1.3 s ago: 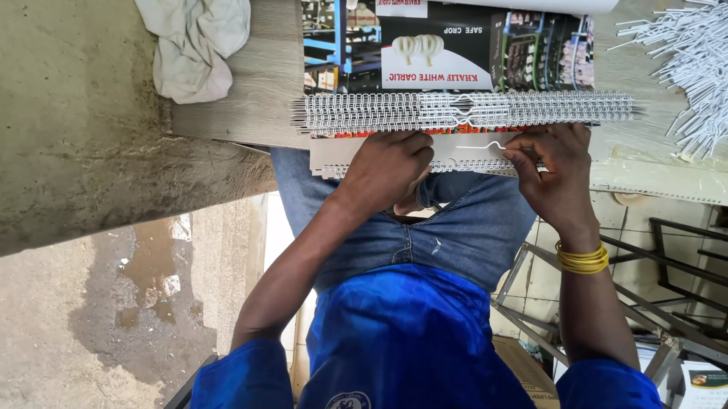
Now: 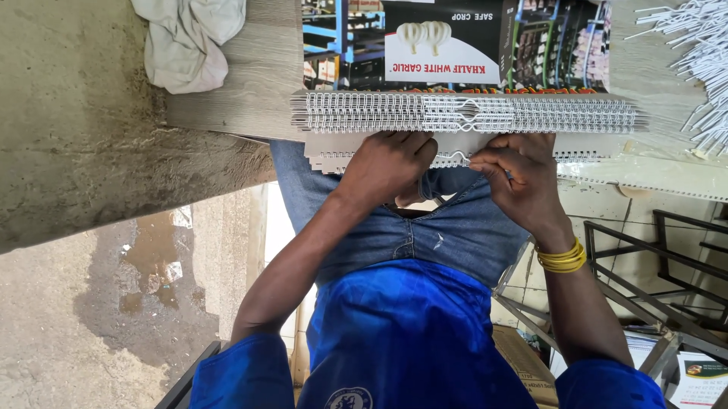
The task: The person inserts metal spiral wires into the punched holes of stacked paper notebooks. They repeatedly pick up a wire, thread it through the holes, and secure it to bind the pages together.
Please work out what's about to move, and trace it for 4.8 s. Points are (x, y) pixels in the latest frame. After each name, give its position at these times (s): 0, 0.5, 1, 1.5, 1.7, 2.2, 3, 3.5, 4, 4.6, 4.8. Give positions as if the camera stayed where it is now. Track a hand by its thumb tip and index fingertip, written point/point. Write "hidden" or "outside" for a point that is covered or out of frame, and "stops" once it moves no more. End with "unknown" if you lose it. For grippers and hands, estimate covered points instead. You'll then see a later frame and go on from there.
white wire hanger hook: (460, 156) (450, 150) (471, 152) (470, 151) (474, 152) (474, 152) (476, 151) (476, 153) (478, 152) stops
left hand: (419, 150)/(426, 149) (425, 148)/(433, 143) (453, 148)/(459, 149) (452, 144)/(460, 146) (454, 145)/(460, 149) (453, 143)/(459, 147) (458, 144)/(456, 153) (461, 143)/(458, 151) (462, 139)/(459, 148) stops
right hand: (474, 159)/(472, 162) (453, 154)/(452, 155) (479, 144)/(478, 151) (480, 140)/(479, 151) (469, 149)/(478, 151) (473, 147)/(479, 150) (479, 146)/(479, 146) stops

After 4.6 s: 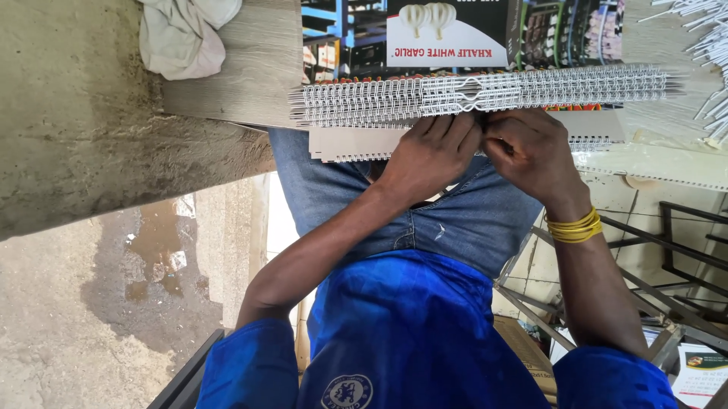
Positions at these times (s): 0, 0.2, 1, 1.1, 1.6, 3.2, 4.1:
stack of spiral-bound calendars: (472, 93) (471, 96) (470, 101) (469, 101) (470, 106) (483, 83) (477, 84)
left hand: (467, 127)/(463, 136) (464, 129)/(464, 133) (474, 151)/(468, 151) (474, 153)/(468, 153) (479, 149)/(475, 152) (452, 130)/(480, 114) (442, 136)/(449, 128)
right hand: (483, 129)/(481, 136) (482, 133)/(485, 133) (491, 134)/(495, 141) (491, 133)/(495, 142) (497, 131)/(496, 147) (726, 109)/(704, 134) (529, 140)/(535, 137)

